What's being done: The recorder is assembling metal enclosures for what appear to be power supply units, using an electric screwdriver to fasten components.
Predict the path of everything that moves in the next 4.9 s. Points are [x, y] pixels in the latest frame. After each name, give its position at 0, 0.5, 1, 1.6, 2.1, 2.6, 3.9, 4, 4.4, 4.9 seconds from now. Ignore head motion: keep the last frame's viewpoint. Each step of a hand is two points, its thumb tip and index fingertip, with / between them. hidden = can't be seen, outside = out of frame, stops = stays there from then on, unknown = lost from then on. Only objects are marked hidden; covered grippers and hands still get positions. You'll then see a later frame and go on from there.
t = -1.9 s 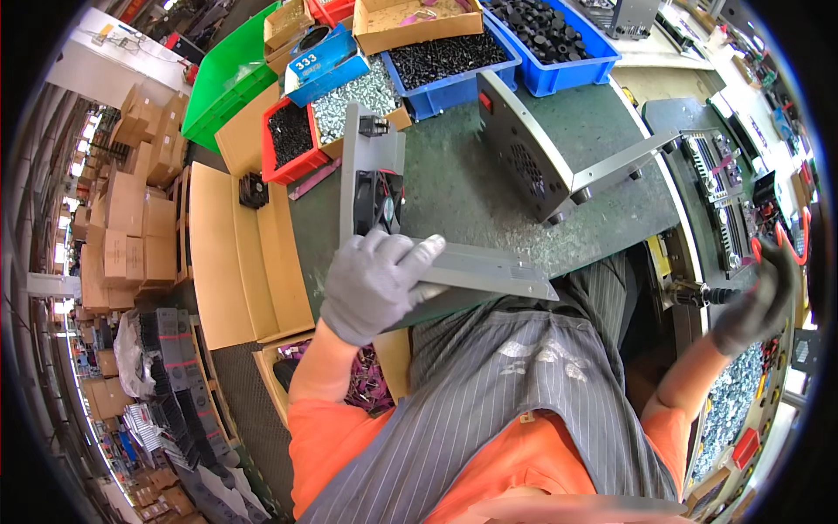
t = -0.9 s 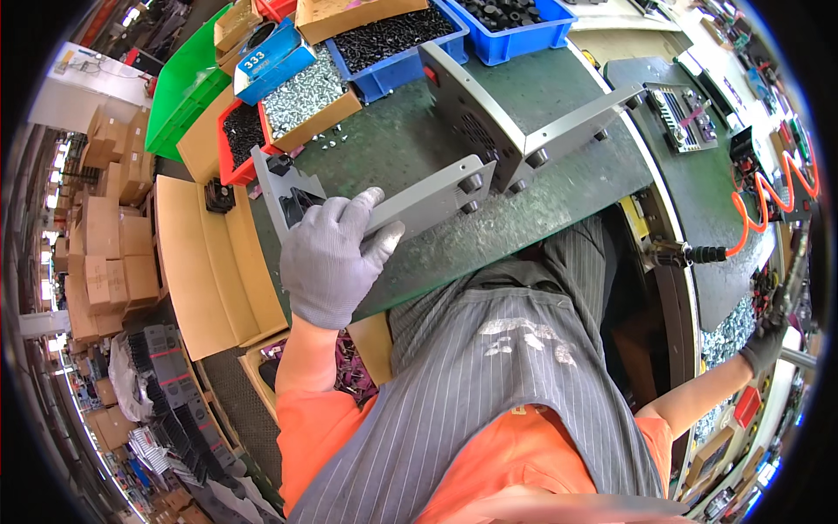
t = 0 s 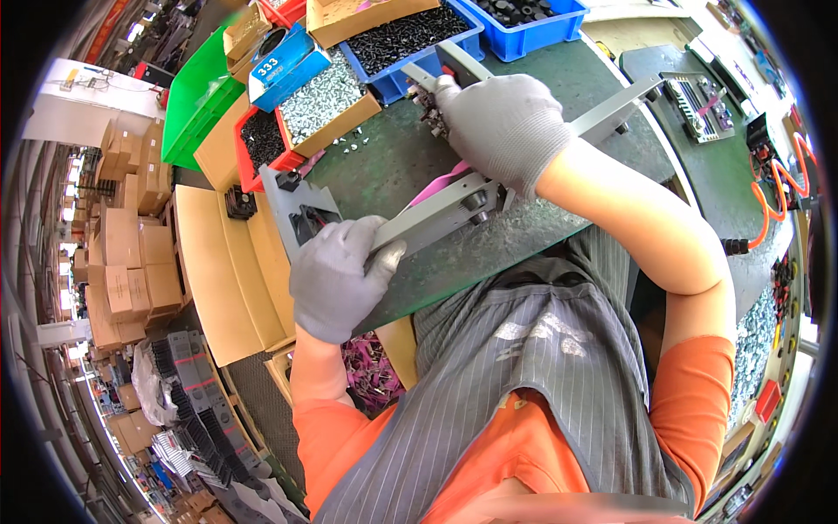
grey metal chassis with fan: [386, 236] [383, 230] [366, 237] [372, 226] [377, 259] stops
grey metal chassis with fan: [596, 121] [596, 121] [596, 121] [596, 121] [596, 121] [604, 143] [556, 159] stops
black front panel with knobs: [432, 111] [464, 115] [441, 92] [430, 109] [454, 121] stops
black front panel with knobs: [699, 107] [699, 107] [699, 107] [699, 107] [699, 107] [691, 89] [609, 82] stops
pneumatic screwdriver with orange hose: [733, 246] [733, 246] [733, 246] [733, 246] [733, 246] [733, 246] [733, 246] [733, 246] [733, 246] [713, 255]
left hand: [402, 245]/[379, 224] [431, 231]/[401, 217] [426, 237]/[393, 227] [460, 227]/[428, 217] [597, 126]/[598, 64] [578, 161]/[588, 117] [261, 120]/[258, 112] [270, 149]/[263, 141] [287, 152]/[278, 149] [244, 142]/[249, 140]
right hand: [473, 118]/[458, 83] [489, 104]/[493, 85] [464, 127]/[444, 89] [451, 102]/[431, 90] [724, 124]/[737, 146] [706, 93]/[719, 95] [636, 254]/[624, 248] [628, 291]/[622, 288] [698, 299]/[687, 303] [695, 266]/[686, 254]

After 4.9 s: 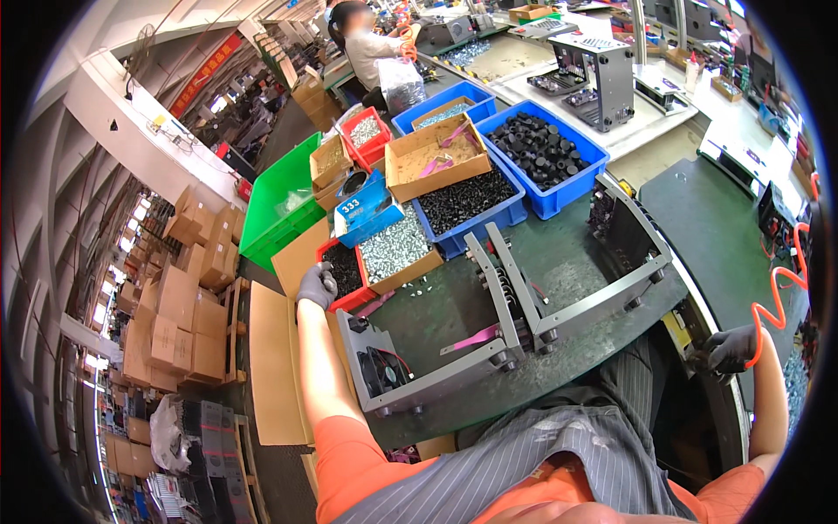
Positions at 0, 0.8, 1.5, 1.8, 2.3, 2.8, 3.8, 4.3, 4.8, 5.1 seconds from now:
pneumatic screwdriver with orange hose: [714, 358] [710, 372] [688, 384] [687, 388] [717, 348] [719, 337] [696, 373] [678, 388] stops
handful of small black screws: [325, 271] [474, 372] [614, 339] [620, 346] hidden hidden [604, 342] [607, 343] [615, 336] [614, 342]
left hand: [323, 265]/[328, 265] [469, 360]/[485, 353] [608, 327]/[620, 333] [621, 332]/[623, 336] [651, 310]/[635, 283] [619, 300]/[610, 280] [604, 330]/[616, 326] [603, 326]/[625, 329] [605, 322]/[626, 327] [614, 324]/[627, 331]
right hand: [711, 369]/[705, 360] [710, 411]/[703, 377] [665, 438]/[643, 404] [658, 442]/[646, 407] [680, 386]/[667, 359] [681, 375]/[667, 350] [664, 426]/[653, 388] [650, 441]/[638, 401] [661, 437]/[647, 397] [654, 441]/[641, 402]

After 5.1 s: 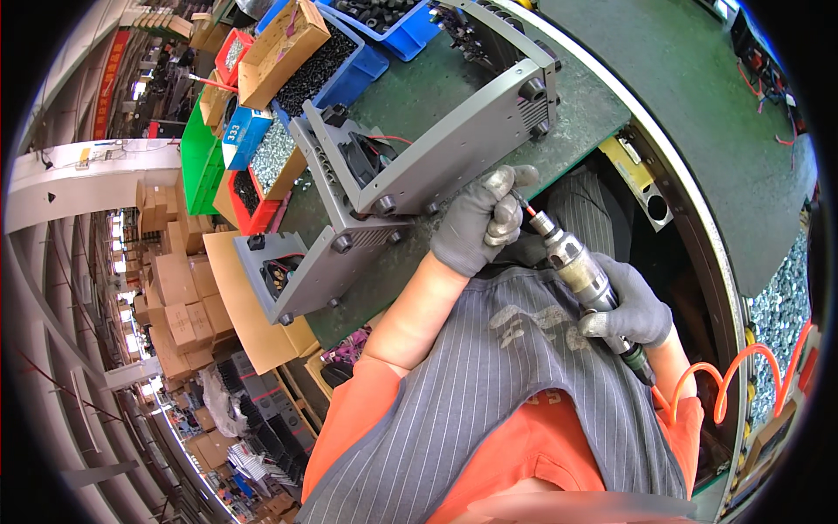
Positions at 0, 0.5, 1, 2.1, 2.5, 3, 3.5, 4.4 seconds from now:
grey metal chassis with fan: [436, 151] [436, 151] [385, 172] [440, 146] [440, 146] [440, 146] [440, 146] [451, 157]
pneumatic screwdriver with orange hose: [585, 279] [614, 261] [638, 207] [594, 247] [590, 276] [596, 276] [615, 244] [609, 198]
left hand: [502, 169]/[532, 174] [548, 178]/[572, 180] [511, 67]/[484, 83] [499, 181]/[518, 185] [499, 156]/[498, 193] [515, 154]/[512, 189] [526, 212]/[501, 185] [476, 154]/[464, 140]
right hand: [584, 336]/[573, 269] [617, 317]/[596, 251] [641, 247]/[615, 187] [589, 280]/[585, 236] [595, 336]/[580, 264] [600, 335]/[586, 263] [610, 285]/[600, 236] [604, 231]/[610, 195]

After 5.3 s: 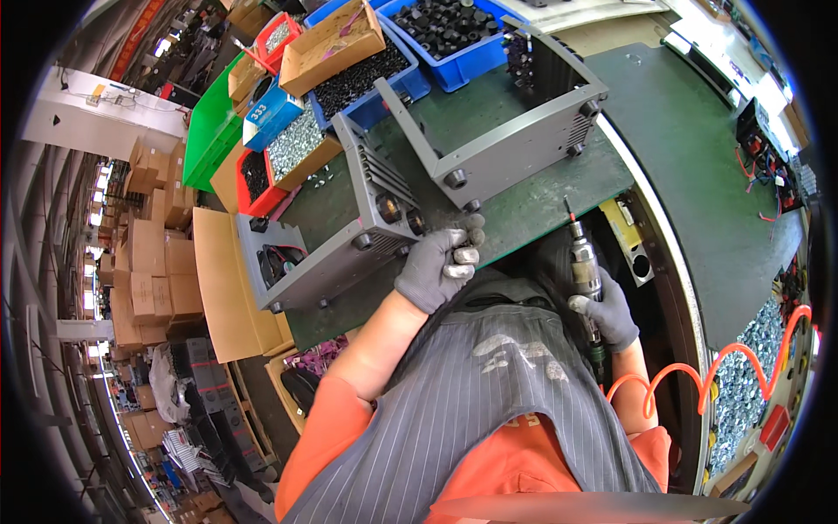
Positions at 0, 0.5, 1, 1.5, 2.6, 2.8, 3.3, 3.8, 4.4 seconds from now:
grey metal chassis with fan: [321, 272] [321, 272] [321, 272] [321, 272] [354, 251] [354, 252] [342, 251] stops
pneumatic screwdriver with orange hose: [587, 282] [542, 319] [488, 335] [484, 344] [498, 299] [500, 297] [513, 311] [501, 327] [503, 334]
handful of small black screws: [469, 242] [457, 257] [417, 264] [428, 281] hidden hidden hidden [430, 251] [434, 264]
left hand: [470, 231]/[486, 223] [445, 249]/[471, 241] [405, 258]/[431, 255] [422, 263]/[441, 265] [379, 252]/[384, 227] [374, 253]/[381, 228] [417, 272]/[439, 266] [420, 248]/[435, 237] [425, 246]/[442, 256]
right hand: [575, 302]/[580, 270] [535, 355]/[535, 312] [485, 383]/[487, 337] [478, 388]/[476, 345] [486, 325]/[492, 297] [484, 320]/[494, 291] [500, 350]/[507, 305] [497, 373]/[496, 326] [498, 384]/[492, 325]

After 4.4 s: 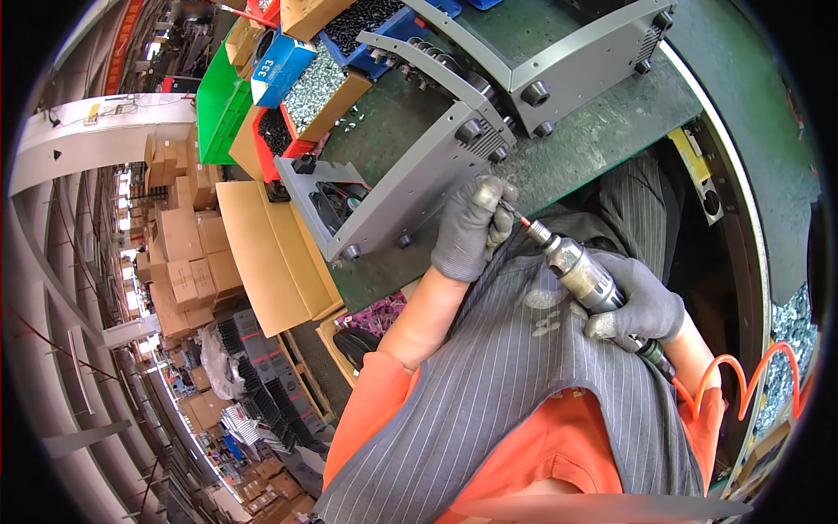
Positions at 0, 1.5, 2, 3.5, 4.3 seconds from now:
grey metal chassis with fan: [393, 196] [393, 196] [393, 196] [393, 196] [409, 207]
pneumatic screwdriver with orange hose: [589, 282] [616, 265] [605, 261] [609, 279] [587, 237]
handful of small black screws: [501, 202] hidden hidden [526, 212] hidden
left hand: [490, 181]/[509, 191] [492, 202]/[509, 184] [485, 167]/[491, 208] [536, 211]/[526, 227] [481, 151]/[500, 137]
right hand: [589, 344]/[573, 270] [593, 286]/[587, 246] [605, 302]/[594, 258] [607, 325]/[587, 266] [578, 264]/[567, 234]

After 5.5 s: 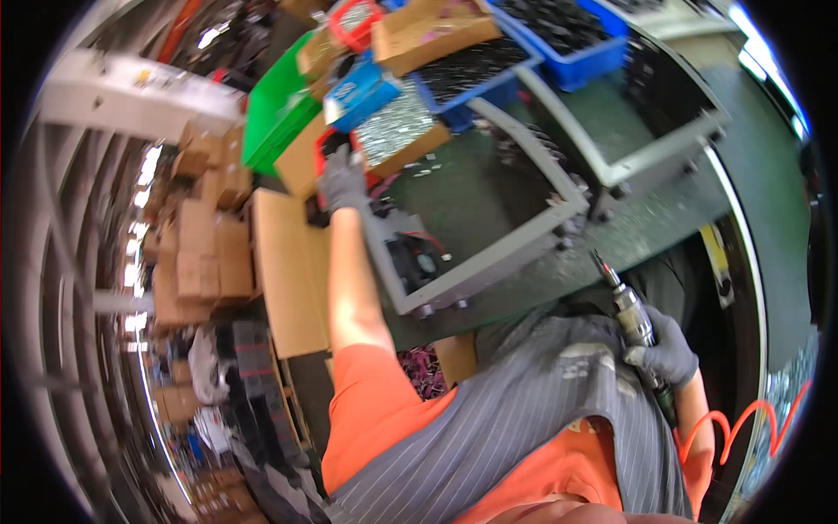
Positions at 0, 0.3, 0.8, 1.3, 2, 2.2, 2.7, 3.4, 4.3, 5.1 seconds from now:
grey metal chassis with fan: [465, 269] [465, 269] [468, 262] [531, 208] [643, 105] [731, 83] outside stops
black front panel with knobs: [530, 147] [530, 147] [530, 147] [583, 163] [657, 195] [736, 142] outside stops
black front panel with knobs: [670, 85] [670, 85] [670, 85] [680, 76] [805, 268] [811, 275] hidden hidden hidden hidden
pneumatic screwdriver with orange hose: [636, 325] [732, 351] [747, 325] [754, 316] [764, 303] stops
dark green conveyor pallet: [773, 223] [773, 223] [773, 223] [773, 223] [773, 223] [773, 223] [786, 200] [715, 79] [702, 34] [702, 34]
left hand: [357, 154]/[341, 145] [361, 179]/[346, 166] [350, 208]/[371, 199] unknown
right hand: [632, 359]/[631, 317] [722, 353]/[720, 345] [737, 298]/[734, 309] [674, 165]/[681, 127] unknown

